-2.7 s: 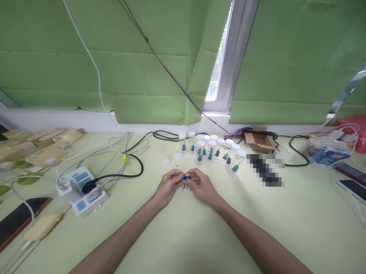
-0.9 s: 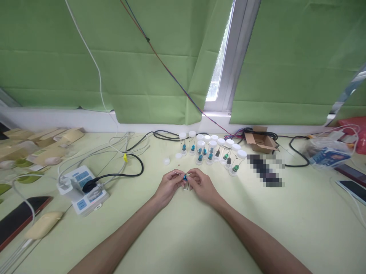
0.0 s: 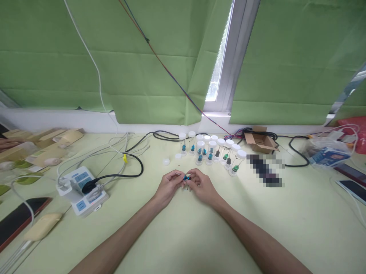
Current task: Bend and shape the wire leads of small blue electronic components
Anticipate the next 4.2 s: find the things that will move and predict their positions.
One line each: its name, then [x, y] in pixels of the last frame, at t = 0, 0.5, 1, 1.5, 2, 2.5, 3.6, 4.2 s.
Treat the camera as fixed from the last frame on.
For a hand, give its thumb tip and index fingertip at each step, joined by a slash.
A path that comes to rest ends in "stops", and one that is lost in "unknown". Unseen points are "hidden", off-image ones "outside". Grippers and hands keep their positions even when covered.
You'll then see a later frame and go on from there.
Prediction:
small blue component with wire leads: [186, 178] [187, 178] [188, 177] [190, 175] [191, 175] [199, 168] [198, 168] [196, 170]
clear plastic vial: [166, 161] [166, 161] [166, 161] [166, 161] [168, 163] [182, 165] [185, 171] [184, 172]
left hand: [185, 176]/[184, 176] [186, 176]/[186, 177] [188, 178]/[188, 172] [172, 167]/[172, 159] [174, 166]/[172, 155] [180, 174]/[183, 176] [186, 180]/[186, 185] [185, 180]/[186, 185]
right hand: [187, 181]/[187, 175] [188, 180]/[187, 177] [188, 180]/[186, 176] [188, 178]/[189, 177] [189, 177]/[190, 177] [197, 170]/[198, 168] [199, 169]/[201, 164] [200, 167]/[198, 167]

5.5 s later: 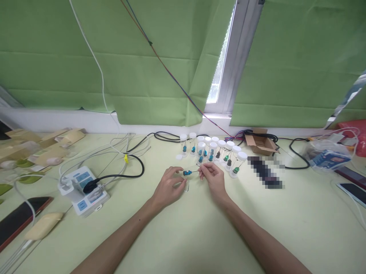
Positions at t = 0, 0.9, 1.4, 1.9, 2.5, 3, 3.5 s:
small blue component with wire leads: [188, 173] [187, 175] [186, 175] [185, 175] [183, 177] stops
right hand: [203, 166]/[202, 168] [200, 168]/[203, 169] [200, 168]/[202, 169] [198, 170]/[197, 171] [195, 174]/[195, 175] stops

